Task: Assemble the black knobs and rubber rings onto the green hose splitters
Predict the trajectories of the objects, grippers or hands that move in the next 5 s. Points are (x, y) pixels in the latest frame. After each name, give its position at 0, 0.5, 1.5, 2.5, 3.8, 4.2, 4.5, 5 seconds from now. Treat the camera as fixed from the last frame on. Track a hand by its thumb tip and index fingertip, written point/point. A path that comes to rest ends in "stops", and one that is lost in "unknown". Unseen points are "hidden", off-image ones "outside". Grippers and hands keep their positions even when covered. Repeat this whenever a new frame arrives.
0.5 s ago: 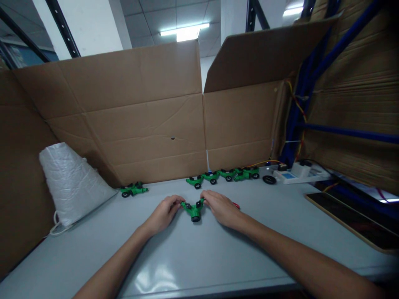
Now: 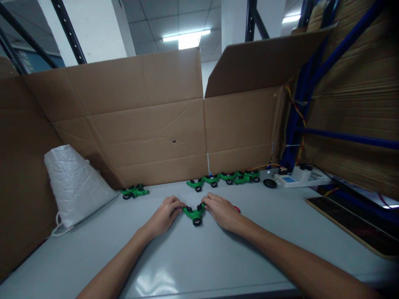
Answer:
green hose splitter: (196, 215) (195, 214) (190, 217) (172, 200) (157, 190) (150, 188) stops
left hand: (184, 209)/(188, 209) (183, 207)/(186, 205) (195, 228)/(192, 214) (167, 205)/(172, 197) (160, 197)/(160, 195) (158, 196)/(155, 188) (157, 196)/(153, 187) (161, 199)/(161, 195)

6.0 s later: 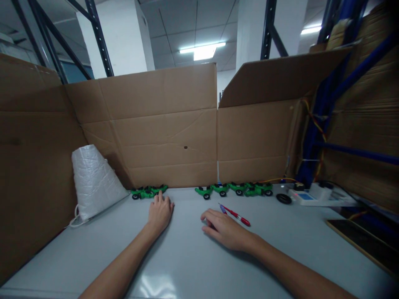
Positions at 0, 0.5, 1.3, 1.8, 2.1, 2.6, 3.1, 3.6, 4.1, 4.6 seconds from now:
left hand: (172, 204)/(168, 203) (175, 202)/(173, 196) (175, 208)/(182, 205) (178, 206)/(183, 207) stops
right hand: (205, 230)/(203, 225) (205, 229)/(204, 224) (205, 228)/(204, 224) (205, 229)/(204, 226) (205, 229)/(206, 228) (205, 230)/(206, 230) (205, 230)/(206, 230) (205, 229)/(206, 229) (205, 229)/(206, 228) (206, 225)/(202, 216)

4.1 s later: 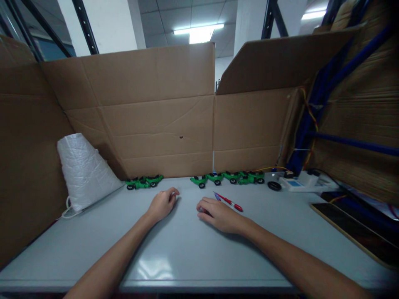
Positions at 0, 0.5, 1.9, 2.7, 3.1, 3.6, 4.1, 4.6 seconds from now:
green hose splitter: (200, 181) (200, 181) (193, 193) (190, 208) (192, 210) (193, 213) (194, 214) (198, 221)
purple-handled screwdriver: (218, 197) (218, 197) hidden hidden hidden (208, 200) (212, 183) (205, 193)
left hand: (175, 197)/(179, 197) (176, 197)/(180, 196) (181, 194)/(182, 191) (193, 214)/(191, 206) (193, 217)/(196, 209) (193, 215)/(197, 208) (199, 219)/(199, 212) (204, 221)/(202, 217)
right hand: (200, 216)/(200, 216) (201, 212)/(197, 205) (198, 213)/(192, 199) (215, 193)/(216, 192) (214, 200)/(211, 198) (213, 202)/(208, 200) (212, 185)/(210, 179) (204, 199)/(204, 192)

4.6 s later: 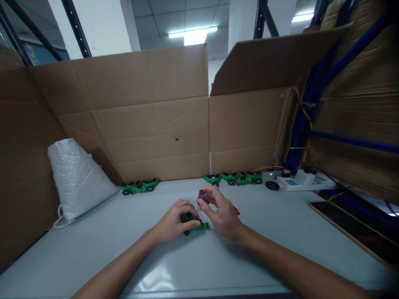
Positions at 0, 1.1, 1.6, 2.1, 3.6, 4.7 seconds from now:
left hand: (201, 226)/(199, 221) (202, 229)/(199, 225) (201, 228)/(199, 224) (201, 224)/(200, 223) (202, 227)/(203, 226) (204, 228)/(203, 229)
right hand: (201, 203)/(201, 195) (201, 201)/(202, 196) (201, 203)/(203, 198) (198, 205)/(201, 198) (204, 192)/(198, 207) (207, 190)/(200, 206)

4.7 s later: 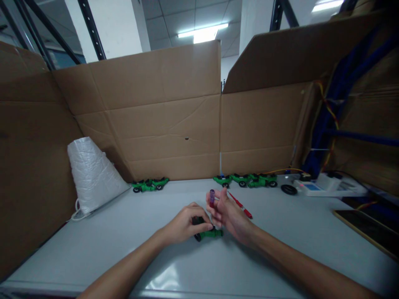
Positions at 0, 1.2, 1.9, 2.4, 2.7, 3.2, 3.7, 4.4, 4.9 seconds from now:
purple-handled screwdriver: (212, 200) (207, 200) (205, 198) (205, 202) (206, 198) (207, 195) (204, 196) stops
left hand: (214, 228)/(213, 229) (214, 226)/(216, 227) (214, 224)/(214, 227) (211, 222)/(211, 223) (211, 222)/(209, 222) stops
right hand: (218, 189)/(210, 205) (210, 197)/(206, 205) (206, 201)/(206, 205) (201, 208)/(205, 209) (202, 207)/(207, 206) (204, 203)/(208, 202) (203, 203)/(202, 211) (203, 207)/(205, 214) (201, 210)/(207, 208)

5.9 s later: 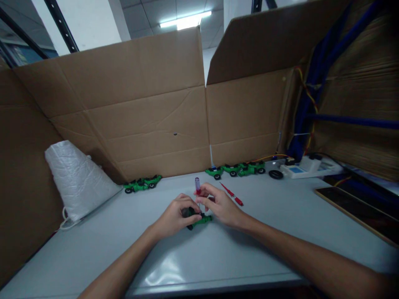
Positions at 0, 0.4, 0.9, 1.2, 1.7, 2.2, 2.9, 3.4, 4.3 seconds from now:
purple-handled screwdriver: (198, 189) (202, 189) (206, 185) (208, 184) (205, 188) (200, 196) (205, 189) (210, 185) (207, 195)
small black knob: hidden hidden (201, 214) (198, 210) (194, 202) (194, 200) (194, 202) (193, 201) (195, 206)
left hand: (203, 220)/(202, 217) (202, 218)/(202, 216) (202, 219)/(203, 214) (200, 214)/(199, 210) (195, 206)/(196, 201) (194, 204)/(197, 200) (197, 206)/(197, 200) (197, 205)/(194, 200) (201, 209)/(199, 207)
right hand: (196, 199)/(197, 199) (199, 196)/(196, 195) (203, 190)/(200, 188) (207, 188)/(203, 188) (204, 197)/(203, 196) (199, 206)/(200, 203) (203, 193)/(206, 201) (205, 186)/(204, 194) (201, 198)/(201, 203)

